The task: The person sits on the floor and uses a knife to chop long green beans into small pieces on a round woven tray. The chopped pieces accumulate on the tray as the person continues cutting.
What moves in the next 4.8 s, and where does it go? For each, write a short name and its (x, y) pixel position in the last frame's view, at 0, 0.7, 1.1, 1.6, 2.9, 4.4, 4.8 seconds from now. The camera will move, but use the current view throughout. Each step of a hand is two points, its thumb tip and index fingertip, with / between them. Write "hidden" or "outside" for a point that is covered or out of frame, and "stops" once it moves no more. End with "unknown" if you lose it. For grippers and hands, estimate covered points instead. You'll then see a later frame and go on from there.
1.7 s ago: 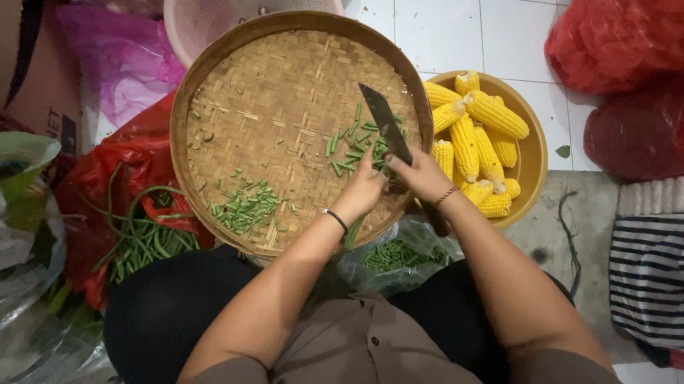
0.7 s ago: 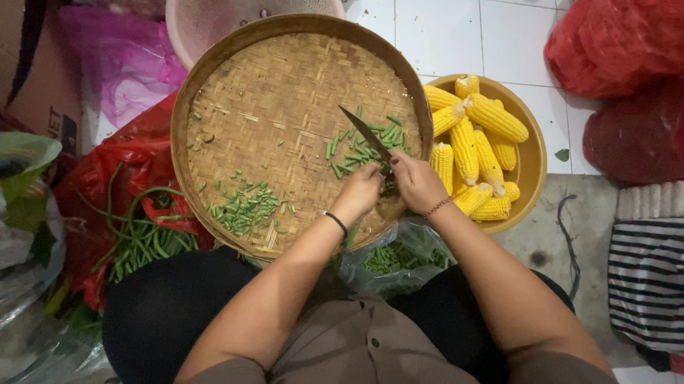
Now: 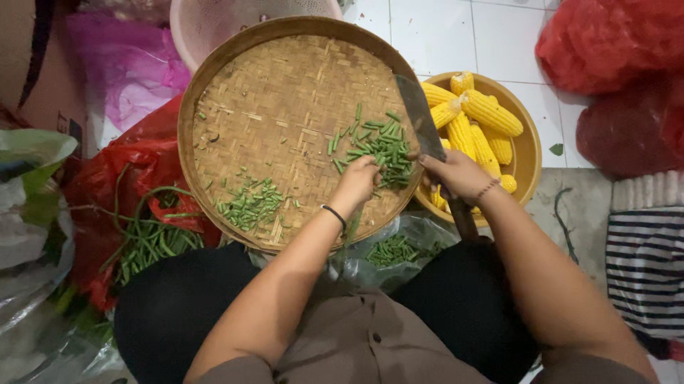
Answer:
large knife with dark handle: (430, 144) (400, 135) (392, 124) (381, 139) (375, 147) (410, 123) (380, 145)
right hand: (424, 159)/(415, 159) (392, 161)/(398, 160) (400, 146)/(399, 156) (394, 154)/(386, 147) (395, 160)/(388, 155) (407, 145)/(405, 148) (397, 159)/(389, 152)

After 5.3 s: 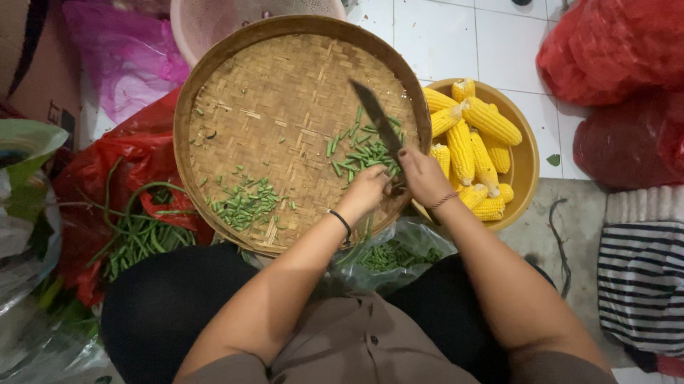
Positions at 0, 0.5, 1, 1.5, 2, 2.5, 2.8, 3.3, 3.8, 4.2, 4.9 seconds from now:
large knife with dark handle: (390, 140) (417, 130) (380, 153) (391, 141) (414, 133) (381, 152) (379, 153) (403, 139) (385, 149) (383, 149) (412, 136)
bunch of long green beans: (376, 196) (381, 194) (377, 195) (381, 193) (389, 188) (382, 187) (385, 188) stops
left hand: (388, 176)/(394, 181) (388, 179)/(394, 183) (384, 174)/(393, 176) (388, 180)/(391, 175) (391, 180)/(397, 184) (383, 174)/(391, 177) (389, 177)/(397, 182) (389, 180)/(391, 163) (383, 174)/(390, 180) stops

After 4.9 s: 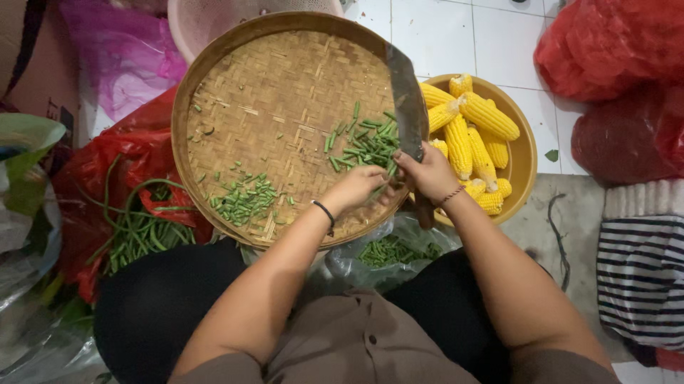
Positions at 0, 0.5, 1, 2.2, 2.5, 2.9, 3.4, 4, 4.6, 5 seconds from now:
large knife with dark handle: (409, 132) (374, 154) (375, 150) (408, 129) (387, 146) (387, 140) (407, 131) (411, 124) (370, 146) (363, 140)
bunch of long green beans: (385, 181) (378, 178) (383, 182) (373, 179) (379, 177) (387, 180) (383, 170) (366, 171) (373, 170) (365, 175)
left hand: (384, 175)/(392, 176) (376, 175)/(382, 180) (385, 177)/(392, 181) (374, 177)/(379, 184) (376, 174)/(382, 178) (386, 176)/(393, 179) (377, 168)/(385, 170) (366, 168)/(372, 173) (373, 164)/(380, 171) (366, 175)/(368, 177)
right hand: (396, 156)/(398, 159) (394, 171)/(384, 154) (394, 164)/(393, 164) (414, 151)/(405, 155) (401, 162)/(399, 167) (403, 158)/(399, 158) (396, 158)/(397, 156) (403, 148)/(398, 146) (386, 164)/(378, 152) (384, 160)/(381, 160)

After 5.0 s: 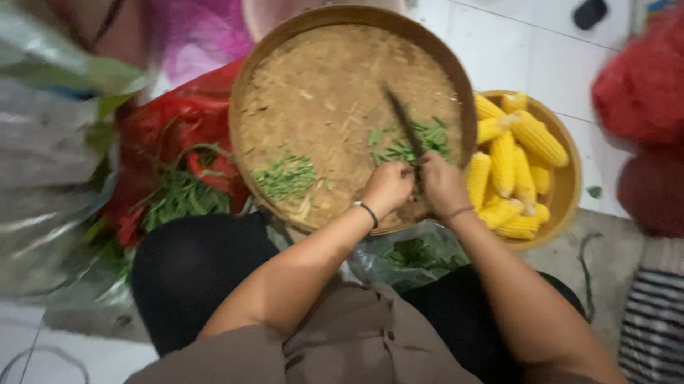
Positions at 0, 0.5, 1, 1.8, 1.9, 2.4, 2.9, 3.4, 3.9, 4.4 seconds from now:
large knife with dark handle: (411, 139) (422, 119) (454, 153) (451, 168) (450, 172) (414, 162) (351, 152) (298, 200) (275, 267) (296, 267)
bunch of long green beans: (407, 173) (249, 152) hidden hidden hidden hidden hidden hidden hidden hidden
bunch of long green beans: hidden hidden hidden (210, 178) (197, 170) (31, 114) (321, 181) (285, 195) (243, 175) (208, 181)
left hand: (409, 174)/(410, 176) (262, 162)/(264, 153) (163, 165)/(166, 153) (202, 154)/(203, 153) (179, 151)/(181, 150) (40, 163)/(54, 144) (311, 211)/(318, 191) (279, 167)/(287, 171) (234, 147)/(251, 141) (192, 133)/(201, 126)
right hand: (430, 161)/(425, 161) (433, 140)/(432, 136) (456, 172)/(456, 181) (448, 199)/(455, 188) (447, 201)/(457, 191) (396, 200)/(383, 187) (327, 184)/(328, 171) (301, 230)/(295, 219) (300, 280)/(288, 279) (314, 287)/(301, 289)

